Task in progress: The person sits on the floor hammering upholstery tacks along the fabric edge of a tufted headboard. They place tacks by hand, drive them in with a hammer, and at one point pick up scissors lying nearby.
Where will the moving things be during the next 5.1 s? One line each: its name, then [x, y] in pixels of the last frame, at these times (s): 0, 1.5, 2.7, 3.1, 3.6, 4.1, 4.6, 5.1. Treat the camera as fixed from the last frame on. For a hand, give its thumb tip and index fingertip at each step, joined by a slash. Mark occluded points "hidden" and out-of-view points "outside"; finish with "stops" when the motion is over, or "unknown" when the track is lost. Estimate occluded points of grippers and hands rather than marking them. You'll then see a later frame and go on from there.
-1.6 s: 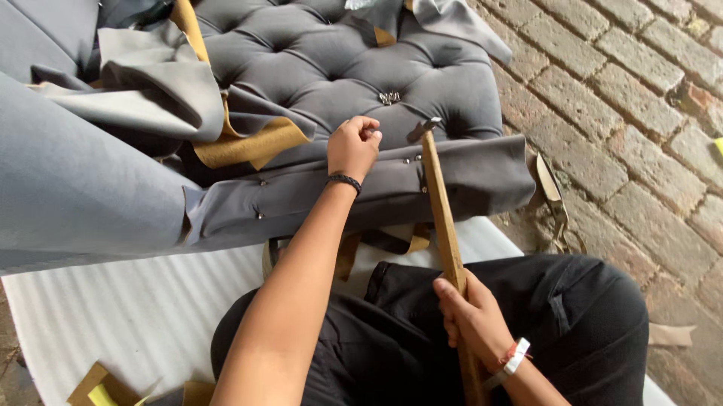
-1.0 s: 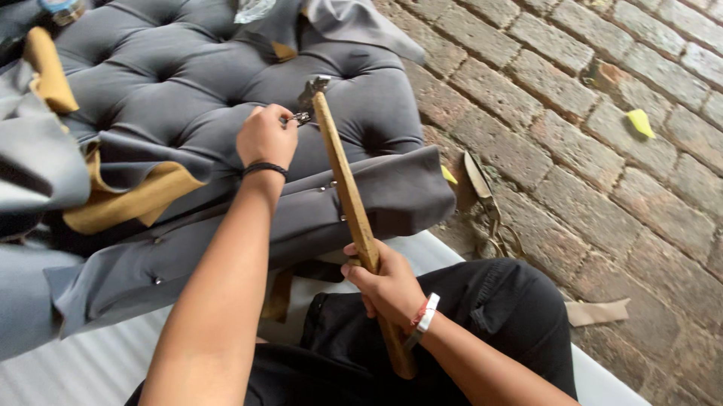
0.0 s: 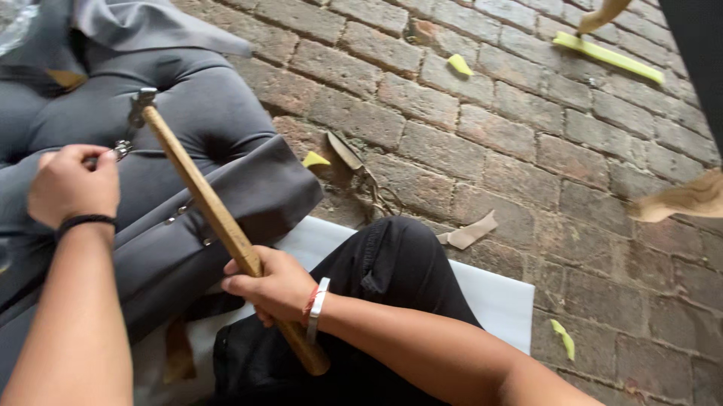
wooden-handled hammer: [224, 226] [237, 179] [234, 221] [270, 272] [269, 281] [272, 281] [271, 278] [265, 281]
left hand: [102, 161]/[102, 158] [222, 240]/[226, 240] [151, 212]/[146, 208] [161, 212]/[160, 205] [161, 203]/[162, 195] [162, 202]/[163, 192] [155, 201]/[164, 184] [149, 205]/[146, 180]
right hand: [226, 284]/[231, 275] [237, 244]/[233, 250] [239, 264]/[237, 252] [285, 302]/[277, 284] [278, 303]/[280, 298] [276, 298]/[278, 302] [277, 300]/[281, 303] [278, 305]/[286, 304]

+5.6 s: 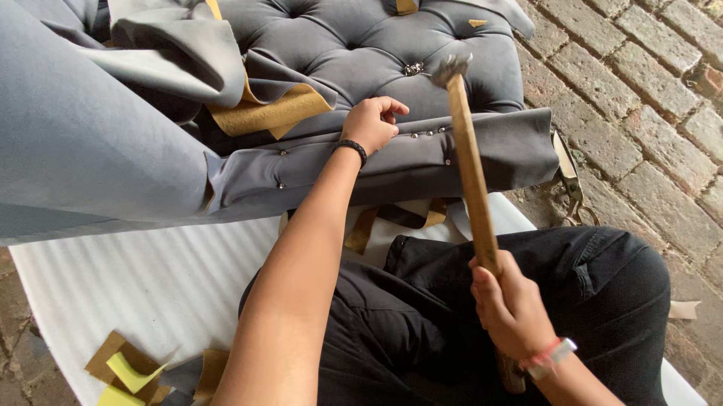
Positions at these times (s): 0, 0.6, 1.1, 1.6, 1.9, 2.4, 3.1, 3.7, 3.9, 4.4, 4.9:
wooden-handled hammer: [480, 214] [477, 168] [459, 162] [455, 165] [449, 160] [462, 141] [479, 145] [474, 142] [474, 143] [459, 216] [461, 236]
silver upholstery tack: hidden hidden hidden hidden hidden [444, 188] [454, 191] [446, 168] [443, 160] [398, 132] [399, 132]
left hand: [392, 131]/[403, 113] [390, 103]/[389, 92] [394, 69]/[391, 70] [389, 70]/[389, 72] [381, 76]/[376, 80] [425, 193]/[421, 185] [435, 195]/[442, 186] [435, 197]/[436, 193] [414, 166]/[417, 163] [387, 142]/[389, 138] [394, 139]/[397, 134]
right hand: [474, 261]/[468, 265] [462, 211]/[459, 213] [443, 202]/[441, 195] [437, 200]/[438, 193] [433, 196]/[432, 192] [436, 196]/[445, 185] [444, 195]/[455, 180] [441, 196]/[451, 179] [440, 195]/[449, 179] [453, 257]/[453, 230] [465, 260]/[454, 255]

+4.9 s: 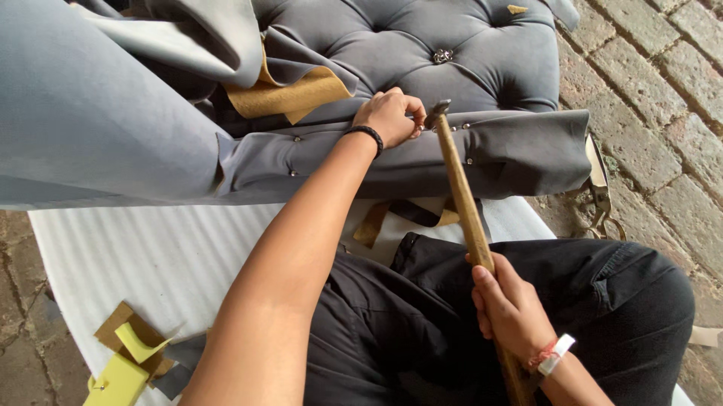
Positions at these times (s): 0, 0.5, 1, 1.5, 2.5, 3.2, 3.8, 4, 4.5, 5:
wooden-handled hammer: [478, 242] [481, 247] [478, 240] [491, 238] [502, 227] [489, 236] [490, 116] [486, 119] [491, 143] [498, 101]
left hand: [415, 132]/[418, 127] [414, 127]/[420, 124] [410, 124]/[418, 120] [398, 116]/[412, 105] [386, 104]/[404, 98] [388, 101]/[399, 93] [408, 109]/[401, 111] [409, 117]/[403, 111] [423, 125]/[432, 108] [426, 117]/[428, 110]
right hand: [479, 269]/[468, 262] [478, 267]/[467, 267] [476, 266]/[467, 272] [488, 262]/[478, 268] [496, 265]/[476, 259] [498, 248]/[479, 260] [467, 154]/[468, 148] [462, 152]/[465, 145] [471, 145]/[474, 134] [475, 152]/[479, 144]

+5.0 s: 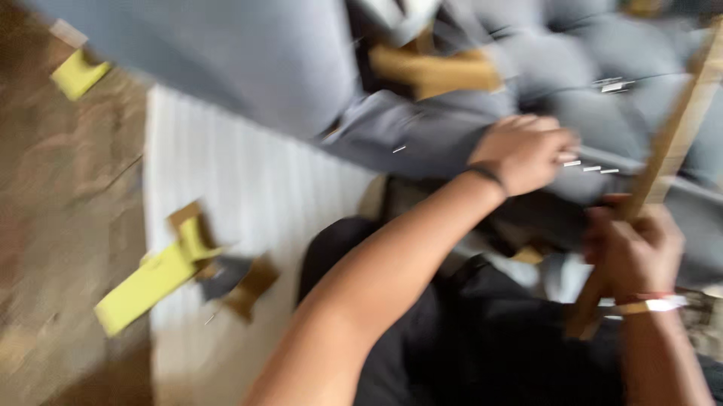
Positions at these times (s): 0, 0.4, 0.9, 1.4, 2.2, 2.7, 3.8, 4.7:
wooden-handled hammer: [661, 169] [668, 175] [642, 186] [647, 175] [649, 165] [634, 172] [556, 290] [564, 312]
silver upholstery tack: hidden hidden hidden hidden [603, 223] [615, 222] [540, 157] [542, 162]
left hand: [566, 154]/[569, 148] [546, 162]/[548, 157] [578, 103]/[581, 92] [570, 74]/[567, 76] [569, 201]/[570, 204] [569, 211]/[575, 205] [520, 161]/[522, 154] [528, 156]/[537, 155]
right hand: [601, 213]/[609, 205] [609, 211]/[617, 201] [595, 208]/[600, 201] [595, 206]/[596, 200] [584, 216]/[577, 212] [585, 214]/[580, 217] [553, 335]/[545, 312] [559, 336]/[555, 331]

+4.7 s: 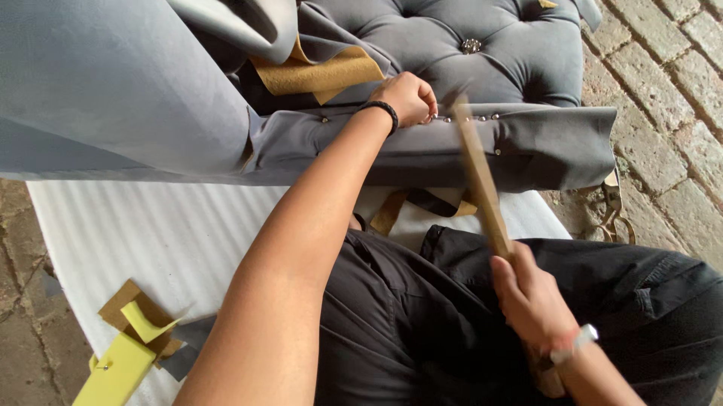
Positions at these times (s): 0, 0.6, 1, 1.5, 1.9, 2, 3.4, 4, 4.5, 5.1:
wooden-handled hammer: [496, 235] [499, 227] [516, 202] [501, 211] [518, 143] [524, 114] [523, 106] [521, 109] [495, 127] [478, 211]
silver upholstery tack: hidden hidden hidden hidden hidden hidden hidden [480, 171] [428, 122] [407, 120]
left hand: [426, 117]/[432, 114] [408, 109]/[421, 96] [403, 96]/[421, 88] [400, 97]/[418, 87] [423, 90]/[423, 79] [437, 79]/[435, 65] [468, 156]/[469, 155] [475, 173]/[478, 162] [421, 130]/[426, 127] [404, 126]/[403, 120]
right hand: [498, 255]/[496, 253] [497, 251]/[495, 248] [498, 252]/[498, 250] [496, 252]/[498, 253] [494, 195]/[489, 186] [493, 176]/[488, 167] [486, 167]/[475, 171] [485, 171]/[481, 173] [469, 180]/[468, 186] [485, 241]/[470, 233]

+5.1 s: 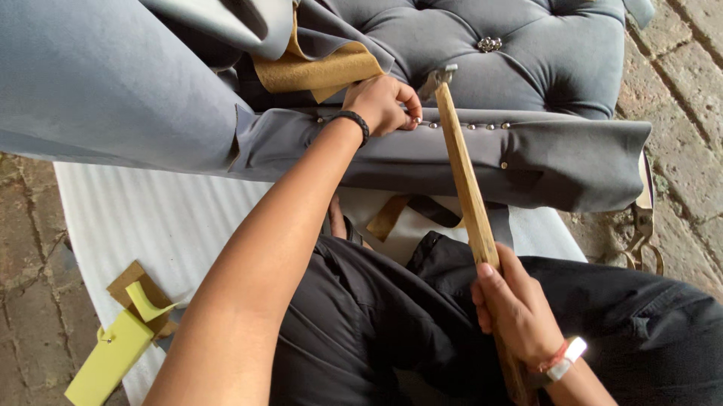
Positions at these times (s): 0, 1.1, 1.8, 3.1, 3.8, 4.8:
wooden-handled hammer: [479, 231] [576, 229] [525, 251] [485, 234] stops
left hand: [414, 127]/[414, 121] [370, 101]/[391, 80] [326, 312]/[345, 256] [643, 289]/[605, 236] [443, 119]/[448, 101] [417, 42]/[416, 52]
right hand: [485, 263]/[472, 251] [559, 290]/[531, 262] [502, 291]/[535, 251] [590, 336]/[607, 326] [697, 289]/[702, 282] [502, 47]/[499, 47]

